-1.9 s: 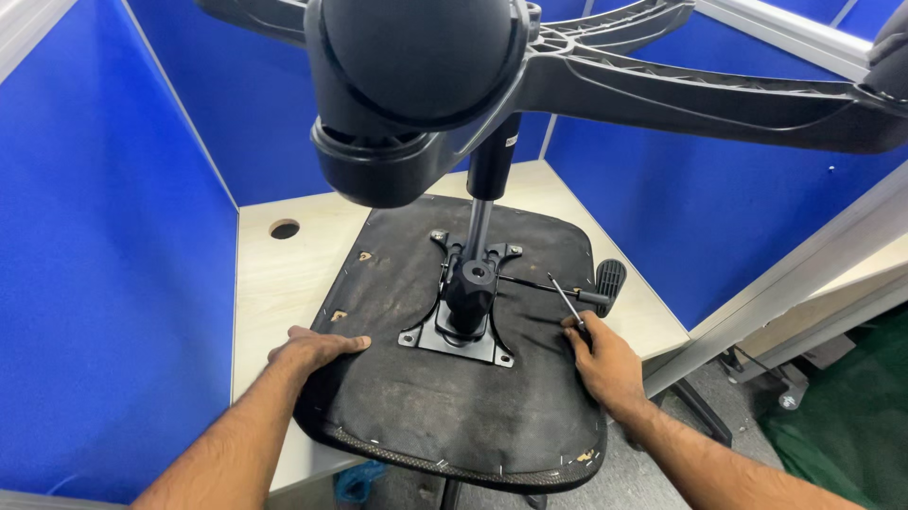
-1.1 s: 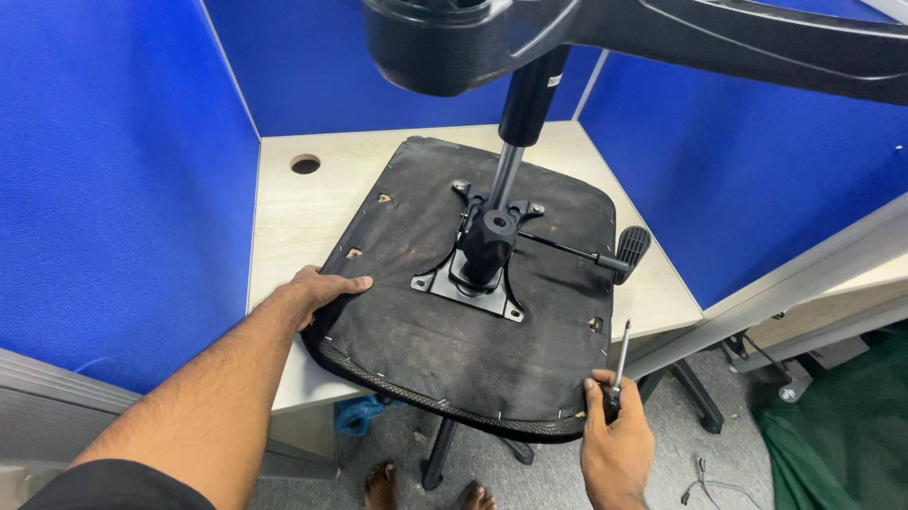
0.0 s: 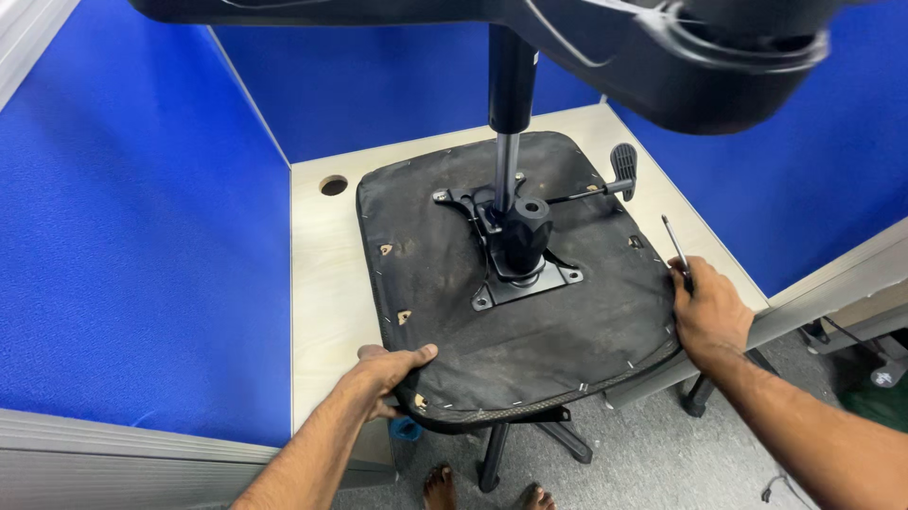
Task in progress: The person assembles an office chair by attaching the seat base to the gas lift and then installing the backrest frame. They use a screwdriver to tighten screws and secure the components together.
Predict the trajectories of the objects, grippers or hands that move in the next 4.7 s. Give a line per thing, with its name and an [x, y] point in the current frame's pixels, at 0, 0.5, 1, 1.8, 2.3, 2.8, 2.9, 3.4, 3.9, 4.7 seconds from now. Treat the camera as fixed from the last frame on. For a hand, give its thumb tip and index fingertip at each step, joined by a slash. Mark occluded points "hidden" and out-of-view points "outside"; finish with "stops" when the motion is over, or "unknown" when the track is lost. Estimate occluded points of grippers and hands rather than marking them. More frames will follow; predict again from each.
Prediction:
black-handled screwdriver: [681, 258] [609, 282] [508, 267] [479, 283] [480, 277] [498, 268] [497, 274] [520, 266] [503, 237] [493, 237]
left hand: [428, 351]/[391, 368] [450, 304]/[440, 281] [468, 285]/[469, 287] [471, 291]/[472, 292] [468, 290]/[475, 291] [479, 303]/[474, 280] [484, 301]/[477, 283] [485, 298]/[483, 290] stops
right hand: [671, 272]/[676, 268] [593, 296]/[607, 276] [491, 292]/[494, 286] [483, 303]/[488, 294] [477, 301]/[486, 290] [497, 301]/[499, 261] [503, 307]/[496, 264] [520, 273]/[537, 254] [498, 241]/[517, 181] [480, 238]/[499, 193]

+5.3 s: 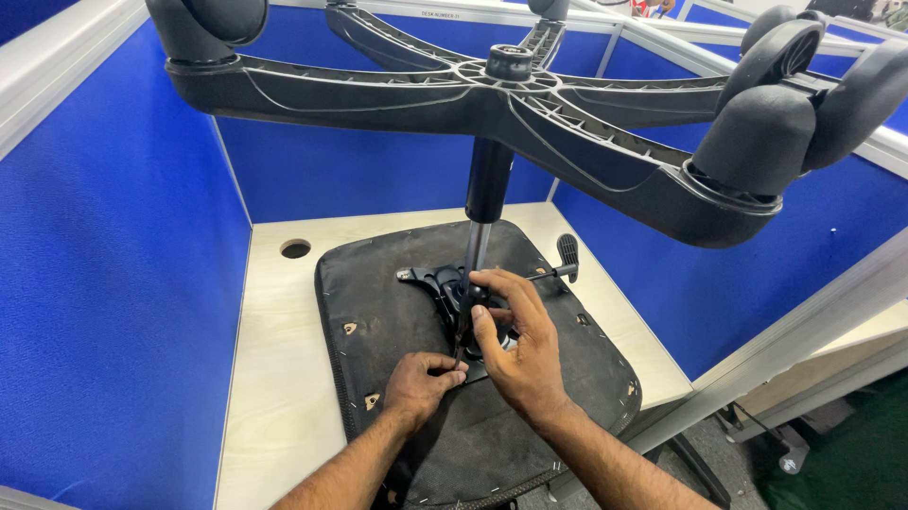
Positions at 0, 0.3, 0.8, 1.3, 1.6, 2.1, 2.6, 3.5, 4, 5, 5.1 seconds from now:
small silver screw: [461, 368] [458, 379] [451, 384] stops
left hand: [466, 375]/[465, 369] [467, 367]/[463, 363] [468, 361]/[460, 355] [467, 358]/[460, 354] [466, 360]/[460, 358] [466, 360]/[465, 355] [469, 358]/[460, 358] [475, 358]/[465, 339] [481, 327]/[482, 269] [488, 323]/[479, 275] [496, 324]/[483, 279]
right hand: [471, 313]/[473, 278] [457, 306]/[475, 281] [464, 308]/[473, 289] [473, 314]/[468, 289] [464, 310]/[474, 291] [477, 316]/[482, 290] [470, 316]/[475, 287] [464, 310]/[484, 291] [475, 307]/[492, 285] stops

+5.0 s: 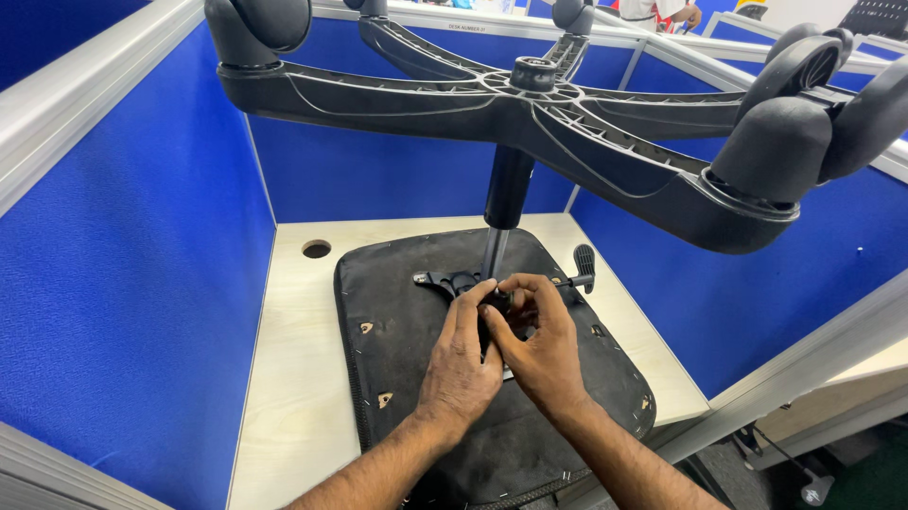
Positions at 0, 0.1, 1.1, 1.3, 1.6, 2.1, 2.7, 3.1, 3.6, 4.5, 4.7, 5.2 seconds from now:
left hand: [499, 329]/[489, 281] [506, 330]/[493, 284] [484, 332]/[483, 275] [484, 330]/[483, 272] [479, 335]/[476, 260] [482, 335]/[473, 252] [486, 336]/[494, 278] [474, 333]/[499, 268] [469, 322]/[492, 265] [484, 328]/[482, 266] [481, 333]/[481, 265] [480, 332]/[484, 273]
right hand: [486, 314]/[499, 290] [493, 311]/[505, 291] [474, 316]/[479, 290] [470, 315]/[490, 292] [477, 322]/[480, 292] [470, 319]/[486, 292] [479, 318]/[492, 294] [480, 310]/[497, 288] [480, 309]/[497, 283] [482, 310]/[490, 284] stops

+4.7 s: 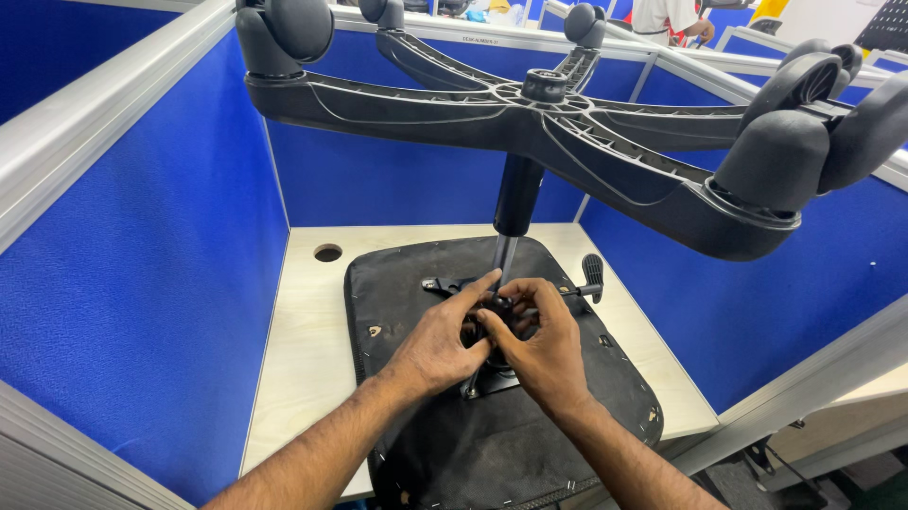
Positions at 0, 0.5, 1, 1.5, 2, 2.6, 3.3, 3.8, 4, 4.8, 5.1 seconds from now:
left hand: [492, 338]/[495, 271] [492, 336]/[498, 279] [495, 338]/[492, 277] [491, 343]/[498, 276] [499, 335]/[490, 273] [489, 332]/[487, 300] [497, 336]/[493, 286] [485, 331]/[489, 273] [497, 328]/[495, 283] [488, 330]/[500, 267] [495, 332]/[494, 288]
right hand: [485, 316]/[503, 294] [494, 316]/[503, 290] [489, 313]/[498, 292] [507, 319]/[505, 296] [493, 317]/[500, 293] [499, 312]/[505, 290] [490, 314]/[509, 293] [493, 315]/[509, 294] [495, 314]/[506, 296] stops

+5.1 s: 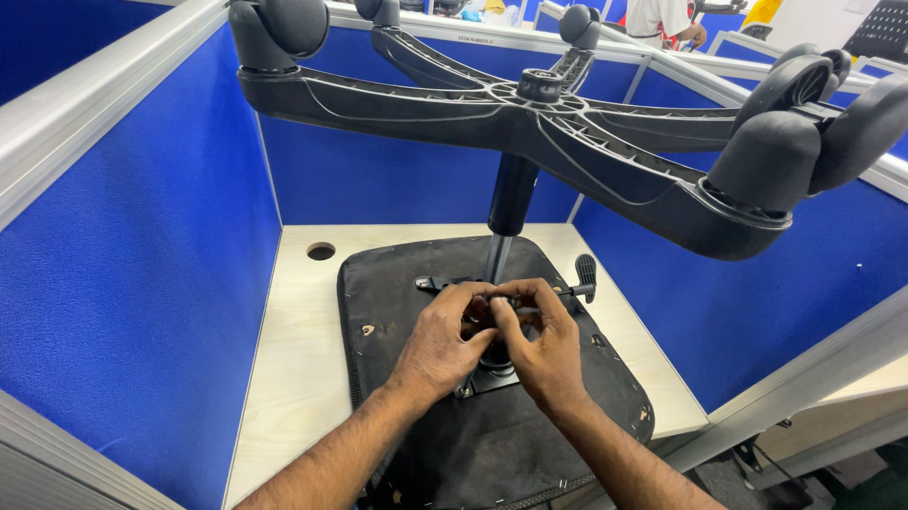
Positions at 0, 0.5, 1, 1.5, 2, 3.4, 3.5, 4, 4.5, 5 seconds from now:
left hand: [495, 334]/[494, 291] [494, 333]/[498, 284] [489, 337]/[494, 273] [491, 339]/[499, 280] [490, 340]/[492, 276] [498, 346]/[490, 272] [498, 343]/[487, 264] [487, 341]/[496, 287] [483, 339]/[476, 266] [485, 339]/[492, 279]
right hand: [493, 310]/[499, 296] [480, 319]/[490, 290] [472, 319]/[491, 295] [476, 321]/[492, 300] [489, 332]/[493, 301] [490, 328]/[493, 299] [492, 331]/[489, 297] [479, 324]/[491, 295] [479, 330]/[476, 294] [481, 323]/[481, 299]

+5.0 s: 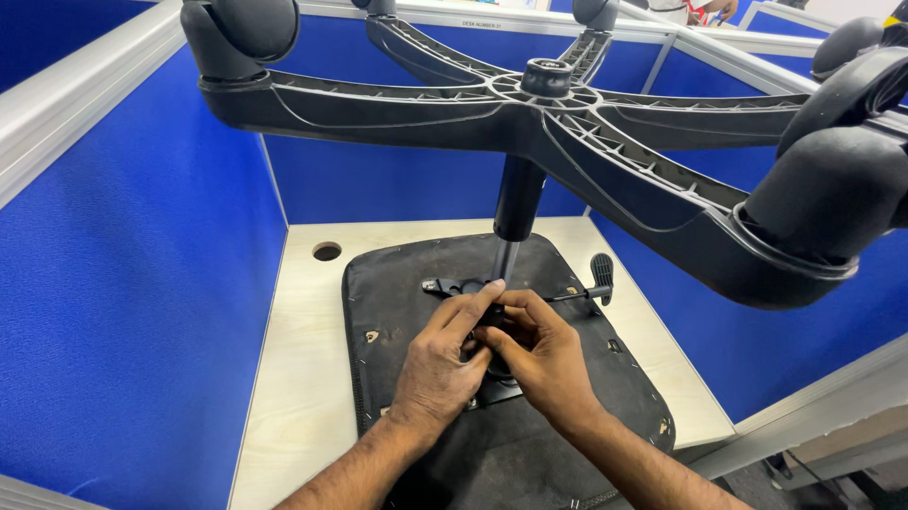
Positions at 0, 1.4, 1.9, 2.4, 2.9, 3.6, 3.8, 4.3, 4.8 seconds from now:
right hand: [487, 331]/[487, 305] [479, 328]/[484, 305] [476, 323]/[490, 305] [491, 324]/[472, 292] [484, 340]/[487, 322] [490, 337]/[479, 308] [491, 335]/[487, 316] [485, 343]/[496, 320] [478, 341]/[497, 321]

